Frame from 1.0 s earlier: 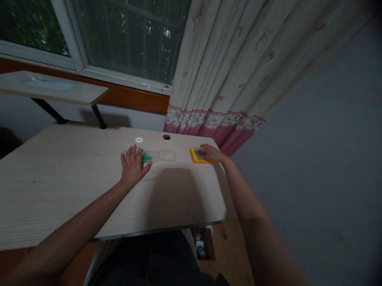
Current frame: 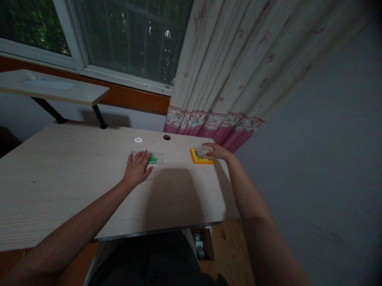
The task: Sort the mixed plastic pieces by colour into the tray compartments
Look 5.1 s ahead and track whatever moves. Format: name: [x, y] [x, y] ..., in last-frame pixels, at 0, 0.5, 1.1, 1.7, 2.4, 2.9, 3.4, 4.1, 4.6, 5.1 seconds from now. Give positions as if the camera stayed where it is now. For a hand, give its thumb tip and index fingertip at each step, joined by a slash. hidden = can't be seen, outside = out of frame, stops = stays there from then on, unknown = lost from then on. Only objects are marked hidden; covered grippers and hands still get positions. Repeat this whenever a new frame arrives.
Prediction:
clear plastic box for green pieces: [155, 158] [154, 158] [182, 152] [206, 148] stops
small clear plastic box for yellow pieces: [135, 156] [135, 156] [147, 160] [150, 163] [177, 158] [206, 142] stops
orange case with picture label: [202, 158] [202, 158] [202, 158] [202, 158] [202, 158] [202, 158] [198, 155] [196, 153] [200, 155] [200, 155]
left hand: [151, 167]/[151, 155] [148, 165]/[145, 151] [146, 166]/[148, 155] [153, 168]/[151, 155] [154, 167]/[154, 151] [151, 165]/[153, 152] [152, 166]/[154, 153] [148, 175]/[146, 158] [147, 183]/[144, 168] [146, 183]/[144, 168]
right hand: [206, 155]/[203, 144] [166, 162]/[163, 154] [186, 157]/[184, 146] [207, 148]/[206, 142] [179, 162]/[174, 152] [208, 146]/[205, 139] unknown

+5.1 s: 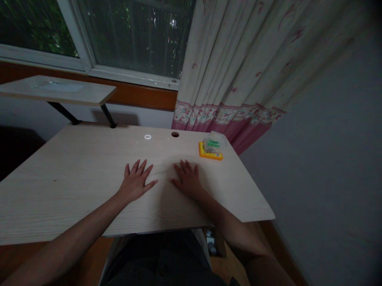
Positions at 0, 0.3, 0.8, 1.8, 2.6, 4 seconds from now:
small clear plastic box for yellow pieces: [216, 137] [216, 137] [216, 137] [211, 134] [123, 146] [122, 146]

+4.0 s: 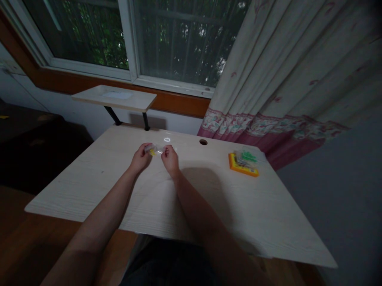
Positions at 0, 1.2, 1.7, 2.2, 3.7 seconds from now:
clear plastic box for green pieces: [247, 156] [247, 156] [247, 156] [250, 155] [158, 148]
small clear plastic box for yellow pieces: [155, 149] [138, 141] [136, 142] hidden [139, 143]
left hand: [150, 154]/[151, 145] [133, 143]/[127, 139] [134, 147]/[125, 144] unknown
right hand: [165, 153]/[163, 149] [214, 123]/[211, 111] [254, 149]/[252, 143] [246, 157]/[247, 145] [161, 141]/[160, 142]

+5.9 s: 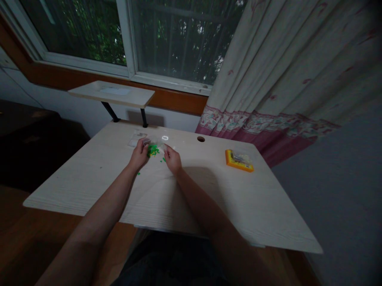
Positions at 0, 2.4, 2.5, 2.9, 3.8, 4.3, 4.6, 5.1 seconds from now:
clear plastic box for pale yellow pieces: [241, 156] [241, 156] [241, 156] [243, 155] [171, 143] [154, 145] [159, 147] [156, 146]
clear plastic box for green pieces: [154, 145] [122, 137] [124, 137] [138, 139] stops
left hand: [148, 146]/[148, 140] [118, 134]/[112, 135] [123, 137]/[115, 137] [134, 138]/[125, 141] [165, 149]/[164, 136] [153, 144]/[154, 139] [156, 147]/[157, 139] [149, 142]/[149, 138]
right hand: [165, 152]/[162, 144] [202, 156]/[196, 153] [224, 153]/[217, 150] [251, 158]/[249, 151] [180, 147]/[178, 139] [158, 148]/[155, 144] [165, 141]/[164, 142] [169, 141]/[166, 138]

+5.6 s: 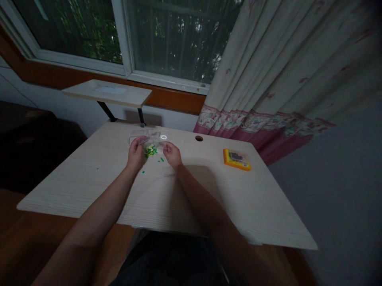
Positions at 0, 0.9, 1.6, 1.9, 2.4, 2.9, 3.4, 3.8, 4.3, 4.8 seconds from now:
clear plastic box for dark brown pieces: [237, 156] [237, 156] [237, 156] [237, 156] [238, 157] [230, 153] [159, 146] [154, 146] [154, 147] [158, 147]
clear plastic box for pale yellow pieces: [152, 143] [155, 140] [131, 136] [134, 136] [135, 134] stops
left hand: [144, 145]/[144, 138] [148, 146]/[148, 139] [127, 139]/[121, 140] [130, 140]/[127, 140] unknown

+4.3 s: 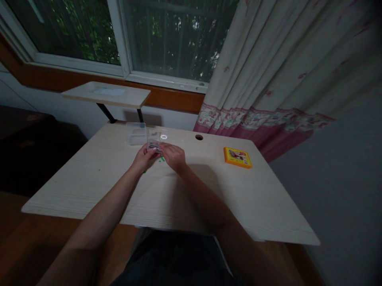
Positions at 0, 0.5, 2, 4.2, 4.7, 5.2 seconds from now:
clear plastic box for dark brown pieces: [155, 147] [159, 146] [157, 145] [137, 132] stops
orange case with picture label: [238, 157] [238, 157] [238, 157] [230, 155] [163, 151] [160, 151]
left hand: [155, 149]/[156, 146] [158, 151]/[158, 145] [149, 149]/[151, 140] [148, 145]/[144, 136] [154, 152]/[158, 140] [150, 146]/[155, 142]
right hand: [160, 151]/[156, 147] [166, 143]/[163, 140] unknown

